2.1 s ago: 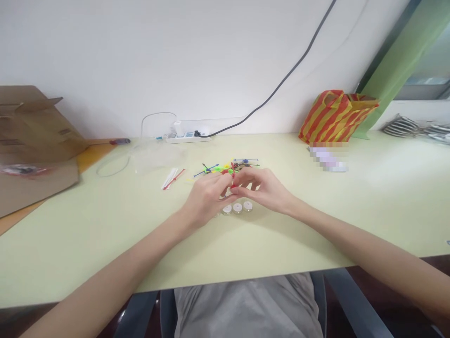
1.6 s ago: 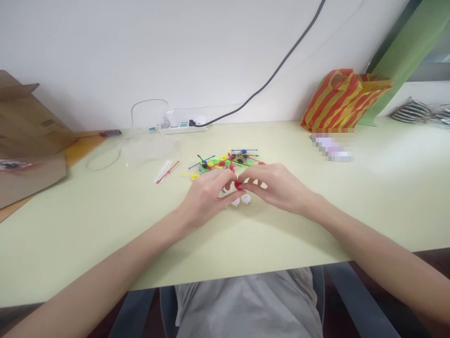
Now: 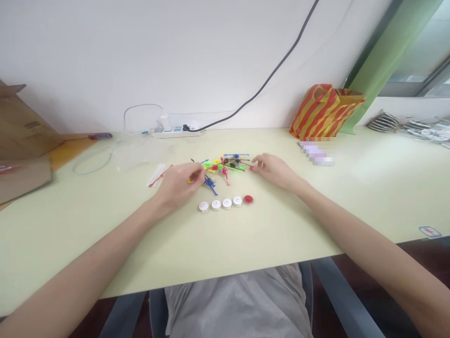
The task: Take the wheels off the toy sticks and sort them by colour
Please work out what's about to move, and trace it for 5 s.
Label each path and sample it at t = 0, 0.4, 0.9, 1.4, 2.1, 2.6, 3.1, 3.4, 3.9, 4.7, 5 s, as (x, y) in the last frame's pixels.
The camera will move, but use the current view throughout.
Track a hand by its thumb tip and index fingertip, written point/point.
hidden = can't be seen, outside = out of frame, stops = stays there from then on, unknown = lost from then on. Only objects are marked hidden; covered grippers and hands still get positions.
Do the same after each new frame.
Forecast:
red toy wheel: (253, 167) (254, 168) (227, 175) (229, 184) (229, 185) (228, 185) (225, 178) (226, 180) (215, 173) (128, 131) (118, 127)
red toy stick: (248, 165) (247, 166) (228, 176) (231, 182) (229, 185) (221, 190) (222, 175) (229, 182) (245, 169) (185, 175) (170, 181)
left hand: (202, 174)/(200, 182) (202, 175)/(200, 182) (225, 185)/(226, 178) (231, 190)/(231, 187) (231, 190)/(235, 184) (227, 194)/(235, 181) (229, 185)/(229, 186) (231, 189)/(229, 191) (221, 179)/(218, 176) (139, 124)/(131, 130) (126, 123)/(123, 133)
right hand: (255, 168)/(252, 166) (254, 168)/(254, 173) (228, 176)/(233, 177) (231, 185)/(233, 183) (233, 190)/(231, 187) (234, 188)/(234, 194) (227, 185)/(226, 184) (224, 186)/(228, 187) (242, 172)/(246, 172) (184, 170)/(188, 176) (166, 174)/(165, 166)

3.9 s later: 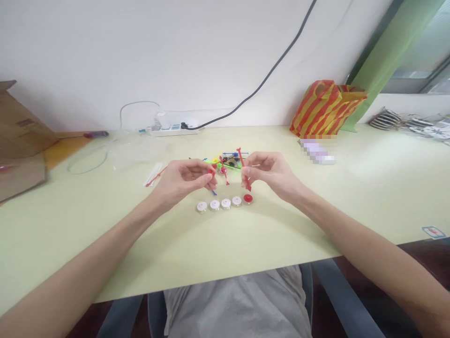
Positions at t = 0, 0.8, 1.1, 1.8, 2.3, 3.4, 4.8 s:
red toy wheel: (212, 173) (122, 129) (112, 125) (124, 127) (125, 128) (131, 130) (211, 176)
red toy stick: (244, 169) (181, 174) (166, 180) (166, 178) (166, 180) (160, 175) (160, 175)
left hand: (219, 179)/(216, 176) (133, 122)/(124, 128) (118, 121)/(116, 131) (133, 126)/(125, 127) (135, 125)/(125, 127) (143, 128)/(131, 129) (214, 183)/(208, 179)
right hand: (240, 171)/(245, 172) (181, 170)/(185, 175) (163, 173)/(162, 165) (170, 165)/(161, 162) (171, 171)/(165, 177) (183, 166)/(171, 176) unknown

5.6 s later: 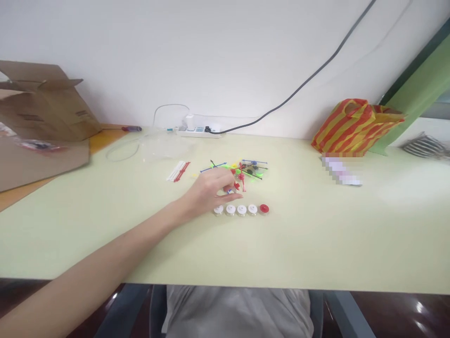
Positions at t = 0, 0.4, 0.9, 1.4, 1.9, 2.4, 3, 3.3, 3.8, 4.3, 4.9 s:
red toy wheel: (236, 186) (244, 194) (247, 195) (278, 203) (275, 206) stops
left hand: (242, 194)/(225, 194) (249, 207)/(229, 207) (248, 206)/(232, 205) (224, 176)/(224, 179) (224, 177)/(227, 179) (225, 177)/(227, 180) (226, 178)/(230, 180) (227, 179)/(232, 181) (227, 179)/(230, 182) (222, 175)/(225, 178) (220, 171)/(222, 177)

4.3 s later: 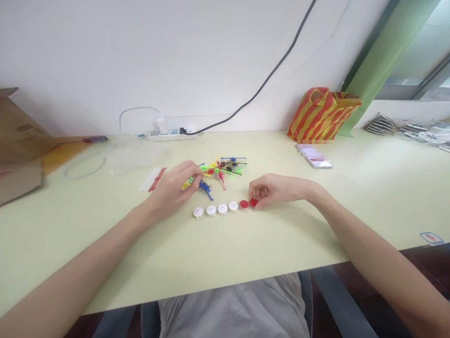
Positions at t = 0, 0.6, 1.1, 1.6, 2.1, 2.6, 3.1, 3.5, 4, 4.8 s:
red toy wheel: (221, 176) (221, 173) (224, 174) (219, 188) (174, 153) hidden hidden hidden hidden (223, 178)
red toy stick: (222, 179) (223, 181) (226, 173) (224, 189) (238, 166) (173, 167) (167, 176) (164, 182) (163, 181) (158, 180)
left hand: (199, 178)/(203, 180) (196, 175)/(200, 180) (212, 182)/(215, 171) (223, 194)/(224, 188) (184, 155)/(182, 157) (116, 130)/(121, 142) (119, 133)/(123, 142) (121, 132)/(126, 143) (126, 136)/(130, 140) (219, 193)/(222, 172)
right hand: (257, 212)/(255, 205) (220, 175)/(222, 177) (220, 175)/(226, 171) (217, 194)/(226, 188) (234, 167)/(239, 167) (164, 163)/(172, 164) unknown

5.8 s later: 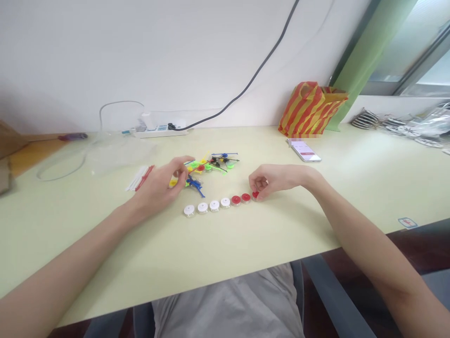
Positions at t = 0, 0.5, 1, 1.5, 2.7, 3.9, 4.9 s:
red toy wheel: (201, 167) (201, 167) (201, 167) (201, 167) (217, 159) (205, 178) (105, 135)
red toy stick: (204, 164) (204, 164) (204, 164) (204, 164) (217, 155) (210, 180) (156, 170)
left hand: (185, 176)/(194, 160) (187, 177)/(196, 162) (185, 175)/(193, 160) (169, 177)/(180, 181) (186, 172)/(195, 166) (209, 183)/(206, 183) (116, 136)/(108, 131)
right hand: (258, 203)/(258, 197) (258, 204)/(257, 200) (258, 206)/(258, 199) (245, 166)/(237, 162) (216, 161)/(220, 160) (203, 184)/(213, 181) (150, 173)/(155, 171)

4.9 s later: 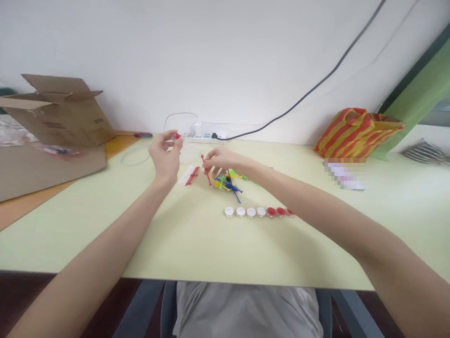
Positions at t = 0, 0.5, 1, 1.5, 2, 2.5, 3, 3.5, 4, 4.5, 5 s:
red toy wheel: (178, 136) (184, 137) (188, 138) (219, 156) (249, 187) (252, 190) (299, 187) (300, 208) stops
red toy stick: (206, 169) (200, 177) (197, 178) (199, 177) (202, 175) stops
left hand: (184, 138)/(179, 134) (191, 138)/(183, 139) (192, 139)/(186, 140) (226, 160)/(214, 155) (256, 194)/(243, 185) (258, 204)/(251, 191) (235, 179)/(240, 184) stops
right hand: (202, 170)/(206, 169) (200, 170)/(200, 171) (199, 172)/(199, 175) (217, 153)/(221, 156) (253, 188)/(251, 184) (253, 190)/(254, 191) (298, 186)/(300, 189) (301, 213)/(304, 212) (303, 215)/(305, 210) (294, 183)/(295, 189) (257, 173)/(257, 176)

